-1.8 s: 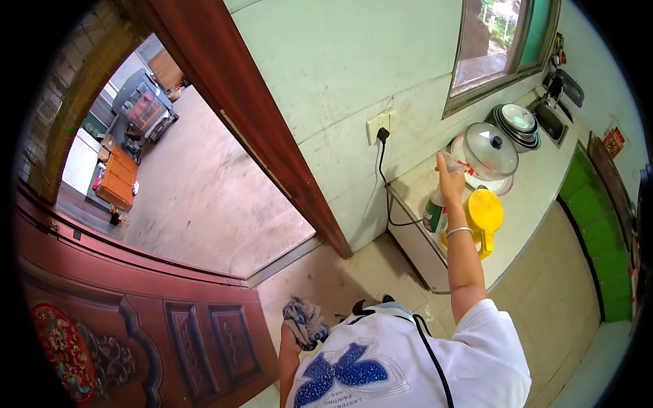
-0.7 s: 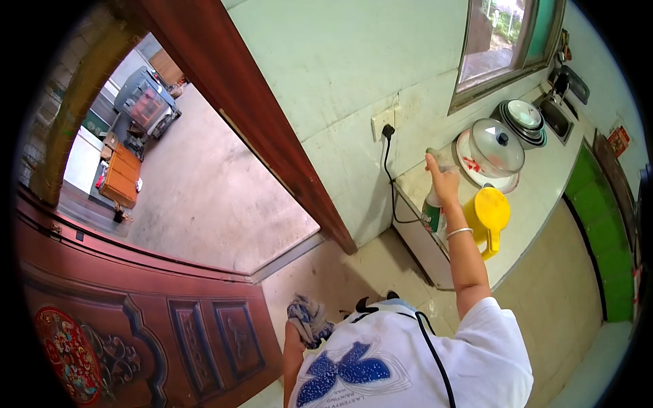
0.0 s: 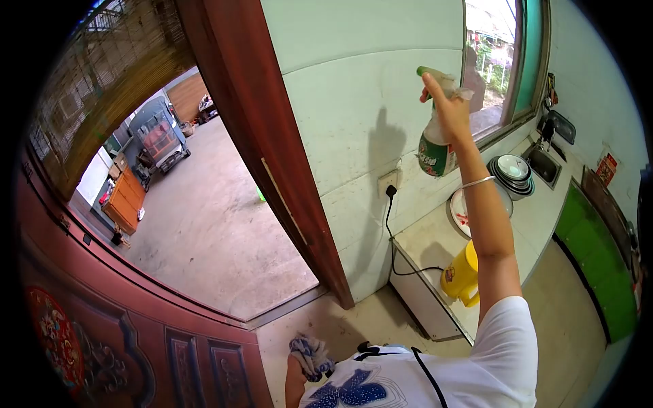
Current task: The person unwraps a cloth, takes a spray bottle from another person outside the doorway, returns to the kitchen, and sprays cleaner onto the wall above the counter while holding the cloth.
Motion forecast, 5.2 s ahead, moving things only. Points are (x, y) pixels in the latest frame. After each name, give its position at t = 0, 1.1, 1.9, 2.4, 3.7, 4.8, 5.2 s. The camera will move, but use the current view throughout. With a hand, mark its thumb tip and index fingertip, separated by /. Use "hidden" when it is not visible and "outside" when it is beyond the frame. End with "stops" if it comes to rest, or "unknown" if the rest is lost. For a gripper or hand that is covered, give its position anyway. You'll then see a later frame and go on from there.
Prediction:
green and white spray bottle: (437, 138) (464, 162) (388, 197) (376, 248) (381, 275) (431, 244) (461, 156)
blue and grey patterned cloth: (312, 357) (311, 360) (308, 362) (306, 362) (305, 364) (321, 350) (338, 343)
left hand: (302, 345)/(313, 343) (301, 345)/(313, 342) (300, 349)/(308, 350) (295, 352)/(306, 347) (295, 357)/(305, 353) (310, 333)/(322, 331) (327, 328)/(338, 326)
right hand: (424, 78)/(423, 87) (468, 102)/(465, 117) (360, 149)/(366, 152) (352, 215)/(357, 210) (364, 245)/(367, 241) (443, 201)/(439, 212) (464, 116)/(461, 111)

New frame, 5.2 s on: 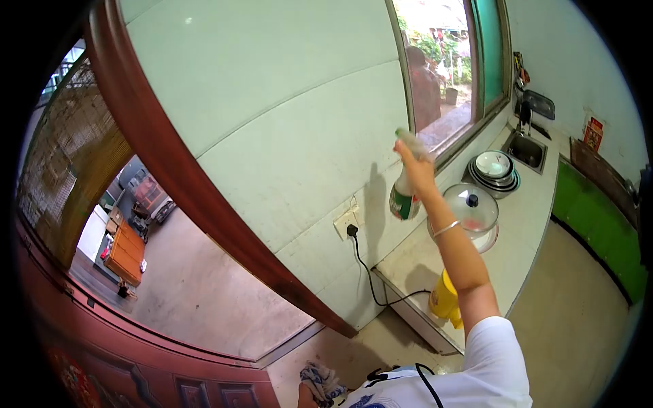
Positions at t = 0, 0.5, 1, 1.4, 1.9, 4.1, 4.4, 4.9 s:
green and white spray bottle: (406, 188) (428, 162) (434, 167) (434, 170) (373, 195) (500, 398) outside hidden
blue and grey patterned cloth: (322, 382) (336, 393) (324, 398) (318, 404) outside outside (517, 397) (573, 397)
left hand: (310, 369)/(322, 367) (322, 379)/(334, 375) (312, 384)/(326, 382) (303, 391)/(319, 390) (307, 399)/(321, 396) (428, 401)/(434, 406) (528, 392)/(531, 394) (583, 389)/(579, 397)
right hand: (400, 142)/(399, 136) (405, 98)/(407, 112) (416, 90)/(419, 114) (407, 93)/(408, 114) (322, 127)/(335, 142) (493, 367)/(494, 344) (550, 392)/(548, 378) unknown

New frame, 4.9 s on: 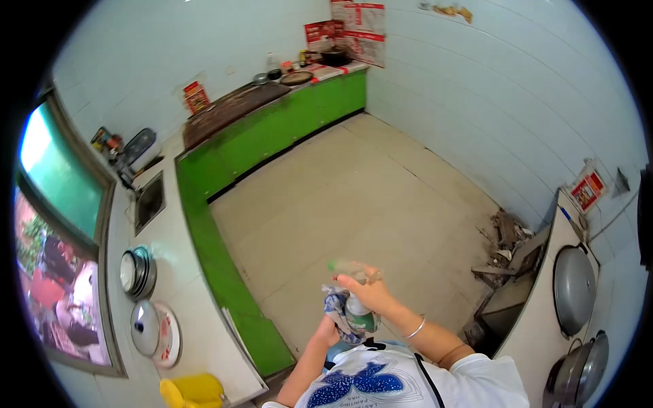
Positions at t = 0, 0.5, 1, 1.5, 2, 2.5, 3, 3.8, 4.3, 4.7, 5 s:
green and white spray bottle: (357, 304) (338, 190) (390, 139) (424, 105) (448, 89) (482, 87) (503, 90) (508, 91) (505, 92) (501, 101) (501, 95)
blue and grey patterned cloth: (340, 311) (330, 225) (374, 156) (404, 117) (432, 104) (469, 101) (492, 101) (499, 102) (499, 106) (490, 112) (489, 106)
left hand: (336, 295)/(352, 292) (335, 201)/(353, 207) (383, 149)/(393, 156) (409, 114)/(411, 118) (438, 99)/(444, 105) (473, 97)/(479, 104) (495, 97)/(501, 102) (501, 97)/(506, 101) (499, 102)/(505, 105) (490, 109)/(495, 111) (484, 99)/(489, 101)
right hand: (337, 277)/(336, 267) (333, 179)/(337, 167) (396, 127)/(399, 126) (425, 101)/(424, 102) (454, 87)/(455, 89) (488, 83)/(492, 84) (511, 85)/(508, 88) (517, 84)/(515, 87) (510, 85)/(508, 90) (502, 92)/(499, 94) (497, 86)/(493, 88)

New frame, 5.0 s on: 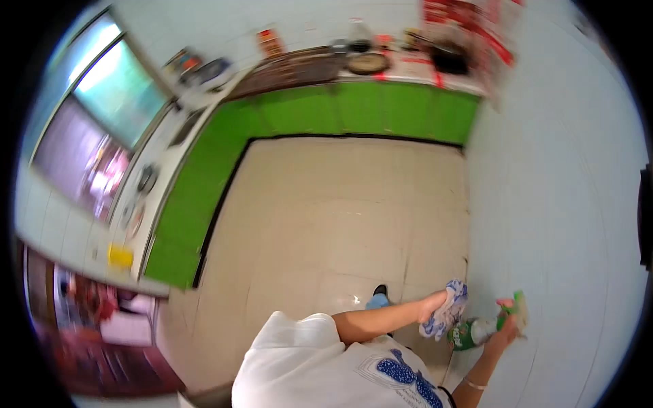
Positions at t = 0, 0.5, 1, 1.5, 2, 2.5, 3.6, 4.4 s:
green and white spray bottle: (482, 329) (428, 255) (326, 264) (304, 309) (309, 298) (307, 288) (286, 382) (277, 362)
blue and grey patterned cloth: (445, 309) (331, 269) (284, 284) (286, 320) (273, 339) (273, 328) (246, 381) (242, 380)
left hand: (458, 287)/(465, 301) (322, 251)/(335, 253) (274, 266)/(279, 263) (270, 314)/(275, 303) (256, 331)/(260, 323) (257, 325)/(269, 311) (224, 375)/(239, 362) (225, 372)/(229, 366)
right hand: (511, 306)/(503, 295) (449, 214)/(437, 208) (301, 246)/(297, 249) (277, 296)/(270, 292) (281, 270)/(276, 267) (287, 260)/(286, 259) (269, 357)/(268, 341) (259, 333)/(256, 319)

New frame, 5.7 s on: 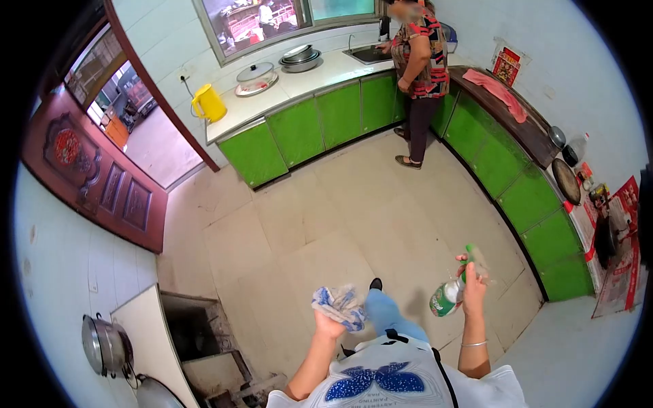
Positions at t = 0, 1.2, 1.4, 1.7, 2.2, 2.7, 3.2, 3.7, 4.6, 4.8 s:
green and white spray bottle: (453, 291) (365, 93) (361, 85) (359, 74) (367, 69) (328, 49) (323, 50) (320, 48) (329, 47) (327, 48)
blue and grey patterned cloth: (339, 307) (289, 111) (295, 110) (308, 92) (314, 94) (309, 93) (302, 86) (299, 84) (317, 81) (312, 84)
left hand: (323, 283)/(341, 278) (280, 109)/(288, 104) (289, 104)/(297, 103) (304, 89)/(311, 87) (315, 91)/(316, 90) (309, 91)/(309, 89) (303, 85)/(304, 82) (301, 82)/(299, 80) (317, 73)/(319, 76) (315, 79)/(318, 79)
right hand: (465, 253)/(463, 245) (375, 78)/(375, 82) (369, 72)/(370, 76) (368, 62)/(369, 66) (375, 57)/(376, 62) (326, 48)/(327, 53) (325, 42)/(330, 49) (321, 41)/(328, 48) (332, 39)/(339, 47) (329, 40)/(336, 48)

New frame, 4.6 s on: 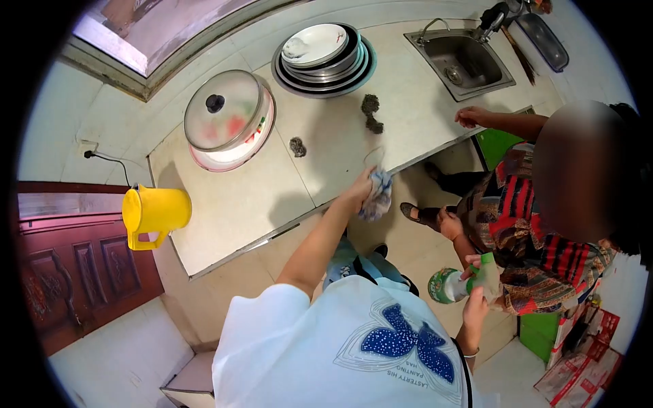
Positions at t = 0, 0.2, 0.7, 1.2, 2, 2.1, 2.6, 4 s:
green and white spray bottle: (458, 284) (452, 282) (448, 283) (451, 278) (436, 312) (433, 315) (417, 320) (406, 397)
blue and grey patterned cloth: (375, 195) (368, 223) (361, 230) (359, 230) (355, 246) (353, 248) (345, 250) (418, 325)
left hand: (379, 173)/(378, 163) (374, 198)/(379, 199) (371, 212)/(369, 217) (368, 211)/(366, 217) (365, 229)/(361, 236) (363, 232)/(361, 237) (355, 234)/(353, 238) (432, 320)/(428, 329)
right hand: (479, 285)/(477, 260) (472, 283)/(470, 257) (463, 285)/(464, 260) (467, 283)/(469, 255) (446, 319)/(455, 292) (443, 321)/(452, 295) (431, 326)/(440, 300) (412, 398)/(417, 398)

